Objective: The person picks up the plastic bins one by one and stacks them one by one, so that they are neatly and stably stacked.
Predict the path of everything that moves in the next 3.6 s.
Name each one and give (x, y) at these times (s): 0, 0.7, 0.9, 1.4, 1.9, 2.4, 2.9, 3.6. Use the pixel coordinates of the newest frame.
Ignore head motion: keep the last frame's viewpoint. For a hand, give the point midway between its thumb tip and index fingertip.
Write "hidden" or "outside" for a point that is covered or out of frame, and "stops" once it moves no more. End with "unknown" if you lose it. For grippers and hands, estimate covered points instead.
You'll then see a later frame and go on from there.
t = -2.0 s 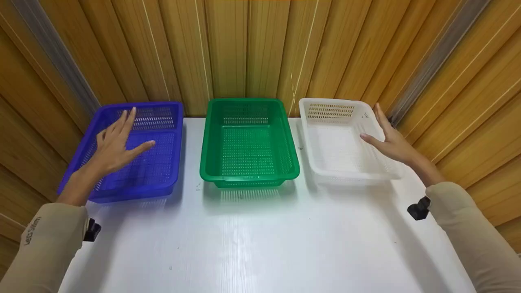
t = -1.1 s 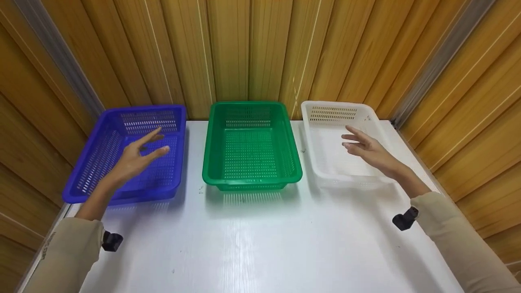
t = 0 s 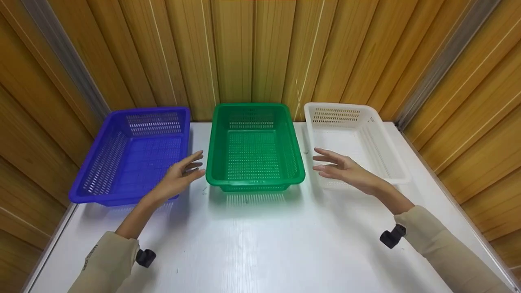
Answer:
green plastic basket: (254, 147) (254, 147) (254, 147) (254, 147) (254, 147) (255, 133) (244, 120) (216, 114)
left hand: (207, 163) (220, 168) (220, 166) (219, 165) (220, 167) (217, 153) (200, 144) (167, 141)
right hand: (322, 162) (311, 178) (308, 180) (303, 179) (300, 173) (303, 161) (295, 151) (269, 143)

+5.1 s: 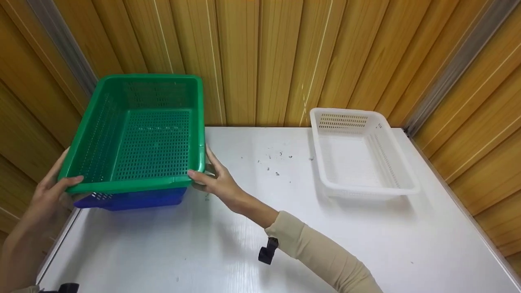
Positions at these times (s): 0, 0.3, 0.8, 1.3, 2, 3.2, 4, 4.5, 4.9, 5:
green plastic basket: (142, 135) (140, 140) (134, 141) (136, 145) (140, 154) (143, 160) (146, 162) (153, 154) (161, 149) (166, 148)
blue plastic basket: (142, 163) (142, 163) (142, 163) (142, 163) (142, 163) (142, 163) (147, 165) (155, 158) (162, 153) (167, 152)
right hand: (201, 159) (197, 161) (189, 162) (187, 164) (187, 171) (190, 179) (191, 180) (199, 174) (211, 172) (216, 172)

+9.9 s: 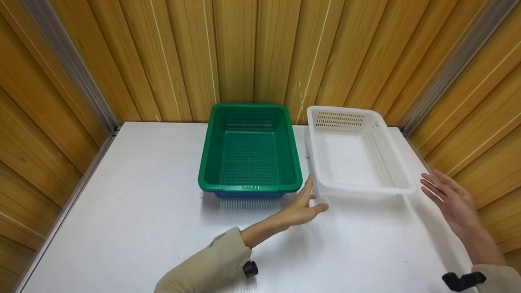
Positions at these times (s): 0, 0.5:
right hand: (438, 180) (410, 191)

